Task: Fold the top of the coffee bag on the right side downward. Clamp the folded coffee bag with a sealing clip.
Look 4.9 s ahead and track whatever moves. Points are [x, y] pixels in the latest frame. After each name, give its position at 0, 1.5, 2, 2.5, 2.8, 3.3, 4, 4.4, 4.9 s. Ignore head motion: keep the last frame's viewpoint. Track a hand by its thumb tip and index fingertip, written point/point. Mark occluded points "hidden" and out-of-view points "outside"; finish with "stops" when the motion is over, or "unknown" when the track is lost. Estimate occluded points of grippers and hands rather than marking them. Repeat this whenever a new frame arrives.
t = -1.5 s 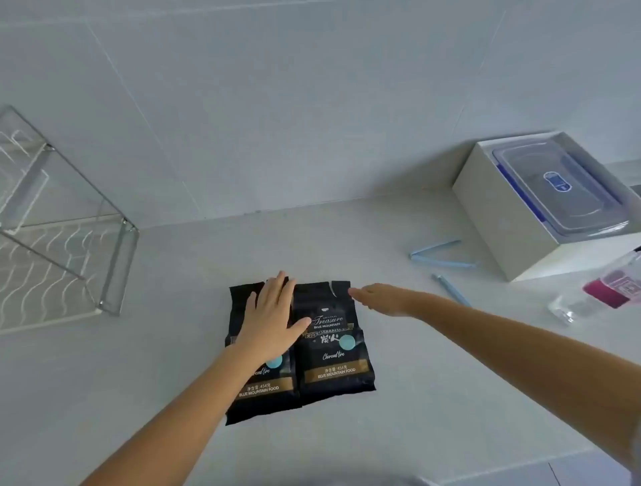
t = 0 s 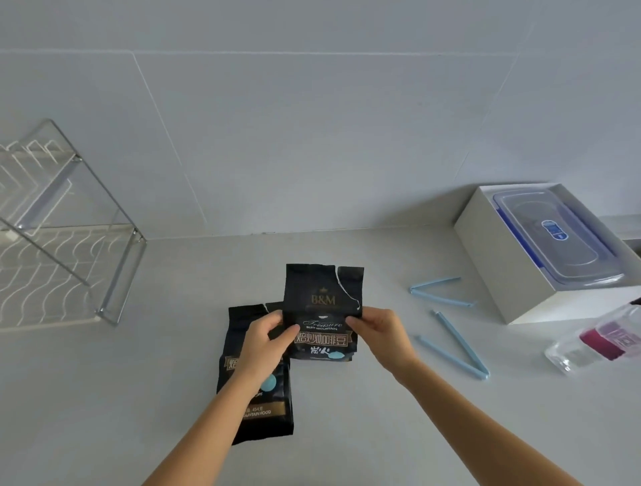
black coffee bag: [322, 319] [332, 350] [330, 337] stops
light blue sealing clip: [457, 351] [457, 351] [457, 351] [457, 351] [457, 351] [457, 351] [457, 351] [431, 347] [360, 309]
left hand: [297, 324]/[303, 316] [315, 348]/[310, 335] [326, 329]/[316, 315] [325, 333]/[320, 321] [325, 329]/[320, 319] [324, 323]/[320, 317] [323, 327]/[319, 322] stops
right hand: [349, 322]/[347, 332] [347, 354]/[346, 331] [341, 329]/[341, 319] [326, 335]/[328, 322] [327, 328]/[330, 317] [338, 328]/[336, 322] [410, 321]/[406, 312] [445, 379]/[442, 365] [390, 325]/[382, 318]

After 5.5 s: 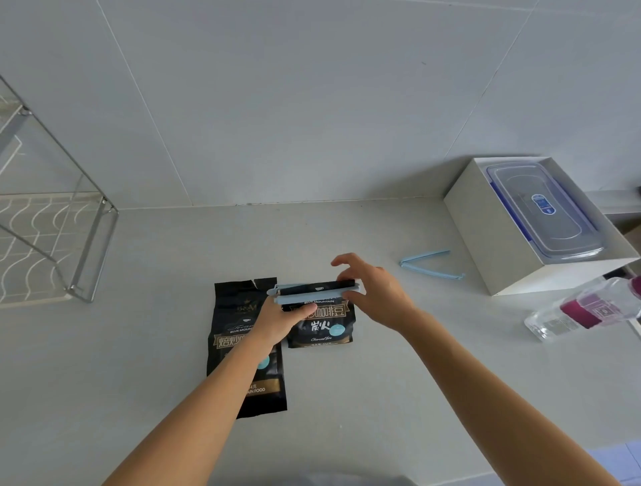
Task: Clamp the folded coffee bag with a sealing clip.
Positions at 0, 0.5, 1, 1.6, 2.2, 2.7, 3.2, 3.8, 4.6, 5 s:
black coffee bag: [319, 318] [318, 323] [315, 322] [315, 323] [318, 326] [320, 330] [325, 329] [327, 330] [333, 343] [330, 345]
light blue sealing clip: [316, 293] [307, 297] [308, 296] [313, 300] [315, 307] [320, 313] [328, 333] [326, 348] [328, 345] [330, 343]
left hand: [317, 303]/[310, 294] [301, 311]/[295, 324] [295, 314]/[300, 319] [278, 304]/[272, 306] [280, 303]/[276, 311] [286, 308]/[293, 305] [294, 322]/[301, 319] [294, 326]/[299, 324] [301, 330]/[309, 327] [292, 329]/[302, 325]
right hand: [343, 292]/[334, 266] [280, 305]/[279, 290] [278, 298]/[278, 293] [279, 303]/[282, 299] [278, 311]/[280, 299] [287, 312]/[291, 312] [296, 328]/[302, 329] [287, 345]/[292, 339] [299, 333]/[303, 336] [349, 353]/[343, 339]

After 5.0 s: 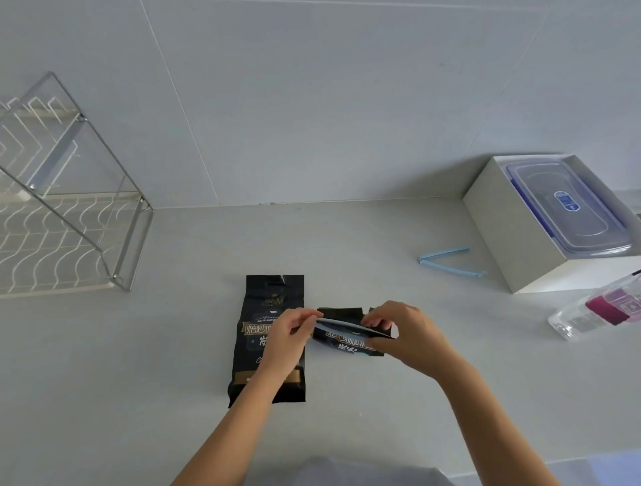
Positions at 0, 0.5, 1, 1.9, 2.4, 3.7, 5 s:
black coffee bag: [351, 333] [360, 328] [356, 325] [357, 335] [347, 346] [334, 355] [362, 338]
light blue sealing clip: [351, 327] [368, 327] [355, 321] [358, 327] hidden [332, 347] [357, 321]
left hand: [314, 317]/[323, 314] [377, 325]/[381, 311] [393, 324]/[387, 320] [379, 324]/[371, 319] [357, 339]/[358, 339] [328, 341]/[329, 334] [365, 384]/[358, 348]
right hand: [369, 340]/[363, 326] [386, 332]/[380, 321] [389, 337]/[381, 322] [370, 329]/[362, 316] [359, 338]/[351, 325] [337, 332]/[339, 331] [394, 351]/[386, 335]

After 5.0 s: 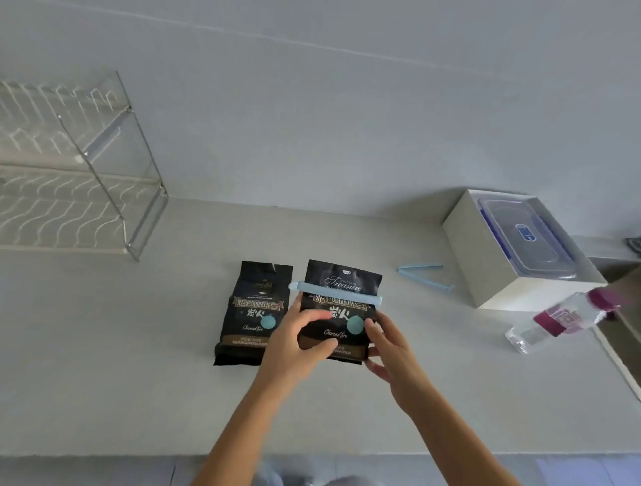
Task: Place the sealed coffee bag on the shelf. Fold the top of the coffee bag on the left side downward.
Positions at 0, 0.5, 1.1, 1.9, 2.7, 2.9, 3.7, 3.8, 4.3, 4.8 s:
black coffee bag: [339, 312] [181, 287] [6, 111] [9, 88] outside stops
black coffee bag: [255, 313] [255, 313] [255, 313] [255, 313] [255, 313] [255, 313] [255, 313] [255, 313] [258, 317] [291, 274]
light blue sealing clip: [335, 294] [166, 267] outside outside outside stops
left hand: [335, 338]/[333, 309] [126, 327]/[105, 296] outside outside outside outside [180, 192]/[156, 154] [209, 211]/[190, 178] [249, 289]/[237, 294] [279, 261]/[280, 251]
right hand: [363, 321]/[358, 310] [193, 293]/[203, 275] outside outside outside outside [183, 184]/[207, 160] [217, 206]/[238, 183] [291, 295]/[302, 295] [302, 264]/[301, 260]

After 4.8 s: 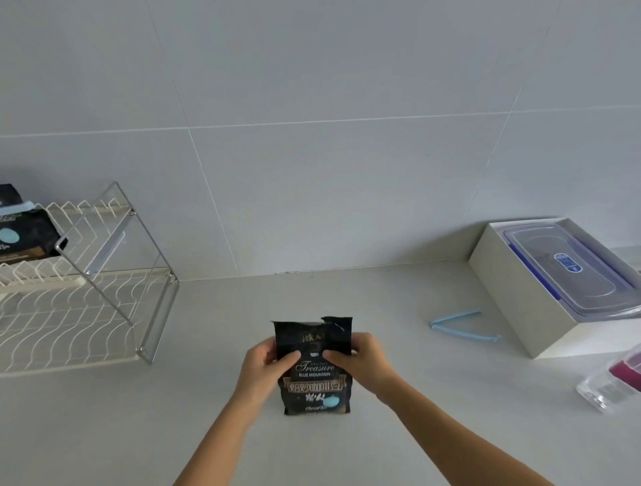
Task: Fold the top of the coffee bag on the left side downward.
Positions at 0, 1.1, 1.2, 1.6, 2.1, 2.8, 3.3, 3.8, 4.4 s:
black coffee bag: [314, 367] [329, 345] [333, 345] [330, 352] [333, 352] [332, 343] [332, 350] [332, 366] [339, 368]
left hand: [298, 353]/[298, 341] [307, 325]/[308, 327] [312, 323]/[311, 328] [319, 339]/[307, 319] [329, 341]/[326, 336] [321, 323]/[321, 301] [325, 332]/[328, 316] [327, 348]/[320, 333] [338, 345]/[336, 339]
right hand: [324, 352]/[322, 349] [352, 330]/[350, 334] [358, 324]/[353, 326] [342, 344]/[346, 342] [339, 341]/[341, 335] [346, 329]/[341, 323] [340, 332]/[332, 313] [343, 341]/[345, 335] [353, 330]/[349, 333]

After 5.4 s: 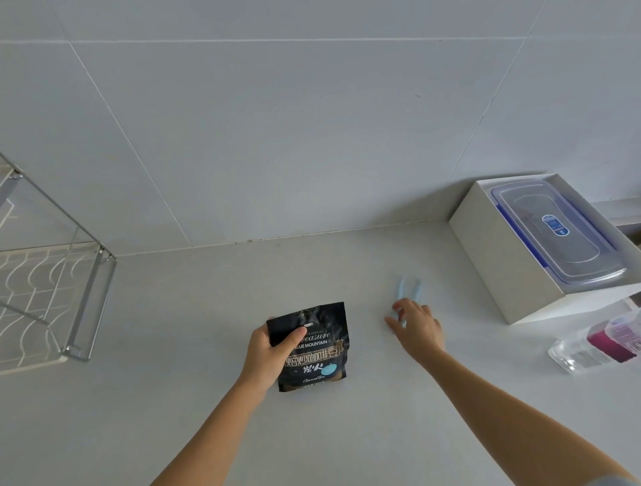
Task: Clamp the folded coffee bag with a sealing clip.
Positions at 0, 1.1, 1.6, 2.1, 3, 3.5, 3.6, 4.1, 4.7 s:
black coffee bag: [311, 347] [310, 355] [305, 361] [300, 359] [299, 361] [299, 362] [299, 362] [297, 365] [301, 366]
light blue sealing clip: [408, 298] [304, 326] [284, 340] [280, 334] [286, 339] [289, 344] [289, 344] [290, 349] [300, 357]
left hand: [304, 328]/[301, 326] [306, 337]/[301, 329] [309, 338]/[306, 329] [298, 335]/[296, 332] [263, 347]/[264, 339] [255, 349]/[261, 344] [257, 349]/[263, 344] [261, 350]/[265, 357] [270, 358]/[279, 353]
right hand: [388, 318]/[395, 310] [340, 324]/[334, 311] [291, 341]/[284, 319] [286, 330]/[282, 322] [260, 347]/[267, 340] [266, 348]/[266, 346] [267, 347]/[267, 347] [263, 355]/[270, 353] [267, 359]/[275, 360]

